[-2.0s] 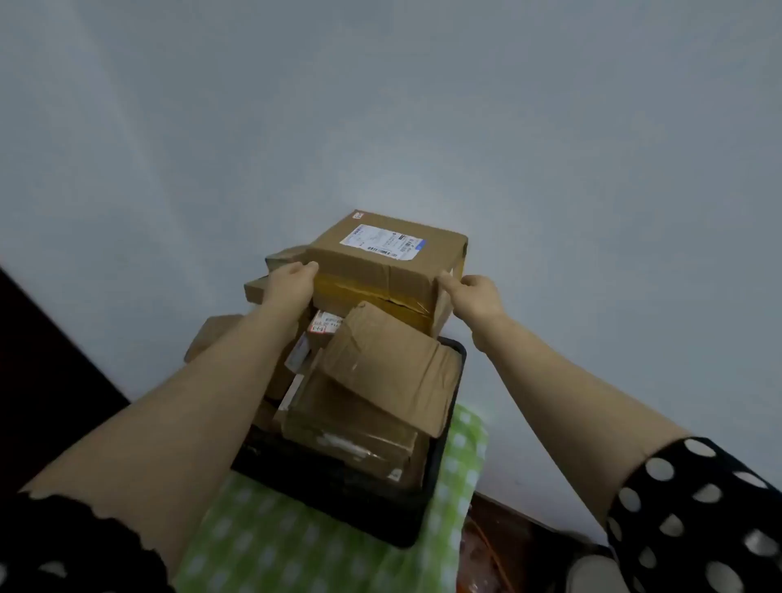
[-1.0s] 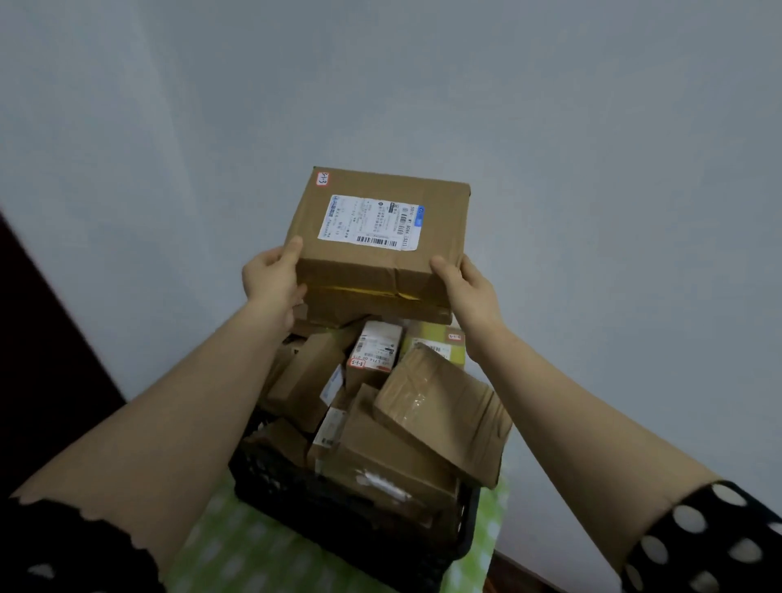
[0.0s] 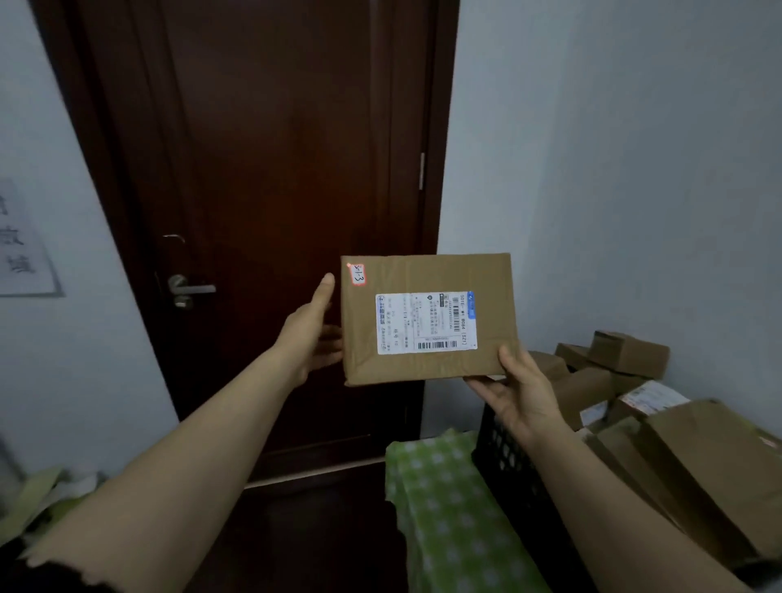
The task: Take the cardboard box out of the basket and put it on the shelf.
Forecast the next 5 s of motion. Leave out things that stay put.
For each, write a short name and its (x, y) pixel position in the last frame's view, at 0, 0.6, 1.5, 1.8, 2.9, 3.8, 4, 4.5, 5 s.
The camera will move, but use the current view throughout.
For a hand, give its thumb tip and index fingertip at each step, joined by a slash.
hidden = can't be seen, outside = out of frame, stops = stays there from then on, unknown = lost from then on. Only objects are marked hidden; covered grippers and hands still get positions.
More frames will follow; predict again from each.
large cardboard box with white and blue label: (429, 318) (371, 327) (219, 262) (43, 262) hidden hidden hidden hidden hidden
left hand: (330, 275)/(340, 307) (268, 288)/(267, 293) (159, 314)/(146, 288) (2, 346)/outside unknown
right hand: (495, 349)/(492, 332) (443, 333)/(444, 315) (248, 310)/(282, 281) (107, 336)/(147, 273) unknown

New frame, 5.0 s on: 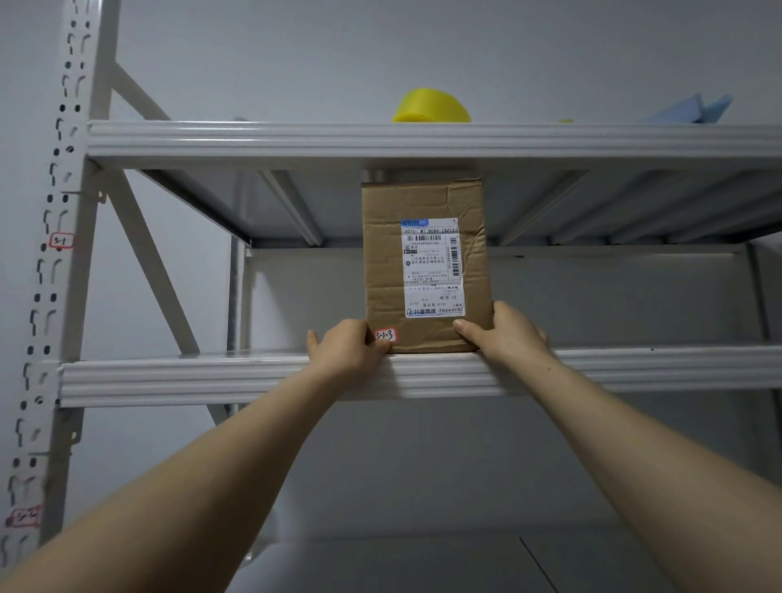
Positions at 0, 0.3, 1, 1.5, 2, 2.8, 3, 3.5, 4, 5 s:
left hand: (383, 334)/(367, 353) (388, 334)/(372, 352) (392, 333)/(368, 316) outside/(678, 523) unknown
right hand: (455, 316)/(480, 319) (457, 316)/(483, 320) (469, 322)/(508, 299) outside unknown

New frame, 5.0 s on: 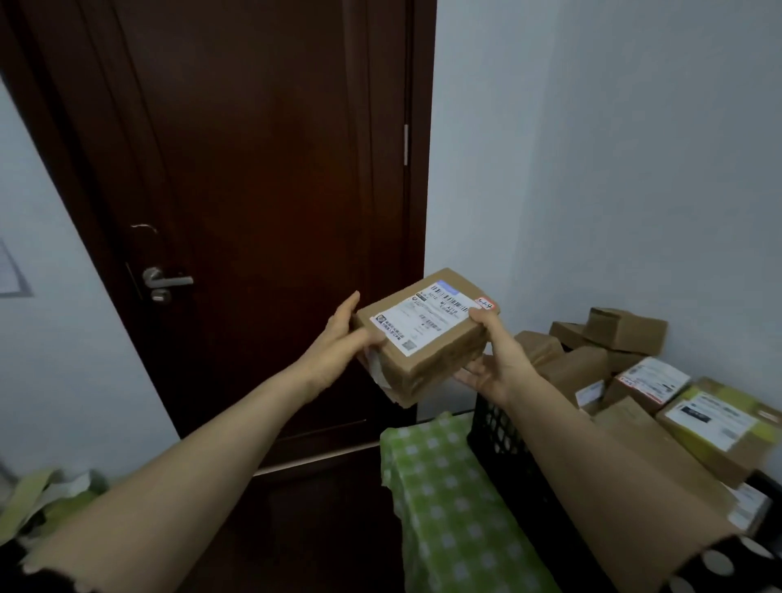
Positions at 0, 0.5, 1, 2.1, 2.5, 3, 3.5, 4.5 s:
creased cardboard box with barcode label: (424, 335) (388, 331) (347, 305) hidden hidden hidden hidden hidden
left hand: (394, 333)/(363, 293) (362, 358)/(370, 341) (324, 344)/(326, 306) unknown
right hand: (462, 316)/(467, 326) (421, 311)/(443, 293) (360, 342)/(377, 300) unknown

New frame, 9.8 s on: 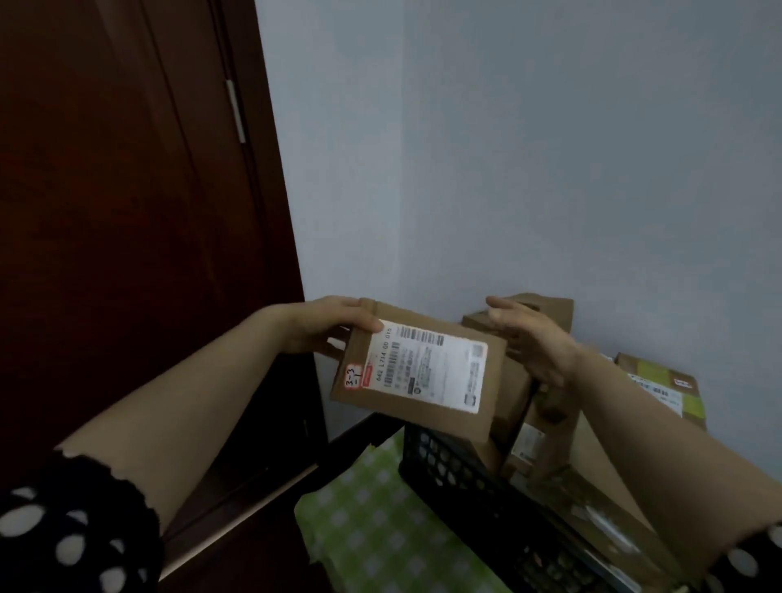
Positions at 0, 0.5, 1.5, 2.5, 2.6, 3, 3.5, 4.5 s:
small cardboard box with white and red label: (419, 369) (436, 323) (328, 399) hidden hidden hidden hidden hidden
left hand: (384, 334)/(390, 330) (386, 245)/(371, 253) (303, 435)/(304, 389) unknown
right hand: (484, 319)/(478, 304) (465, 338)/(456, 302) (363, 332)/(359, 292) unknown

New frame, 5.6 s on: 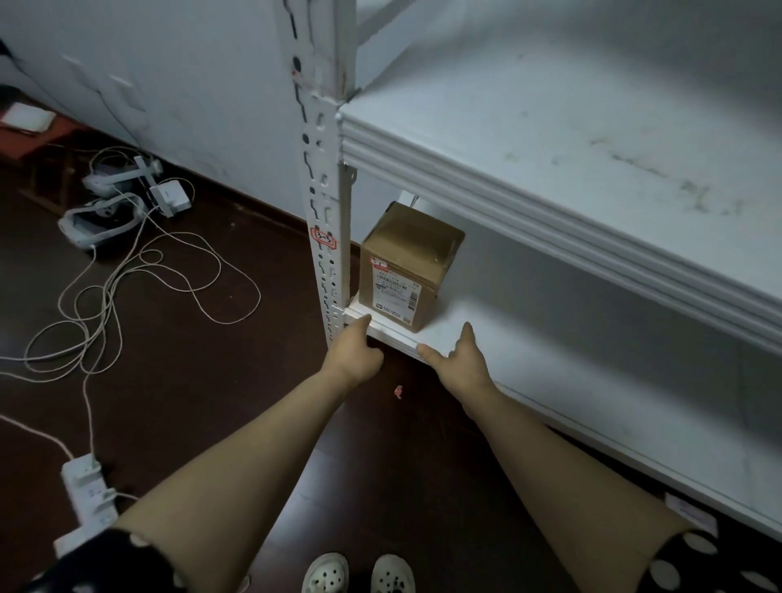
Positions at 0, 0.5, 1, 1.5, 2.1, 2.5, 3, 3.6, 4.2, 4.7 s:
left hand: (372, 352)/(367, 311) (624, 544)/(629, 484) unknown
right hand: (417, 343)/(466, 321) outside/(719, 573) unknown

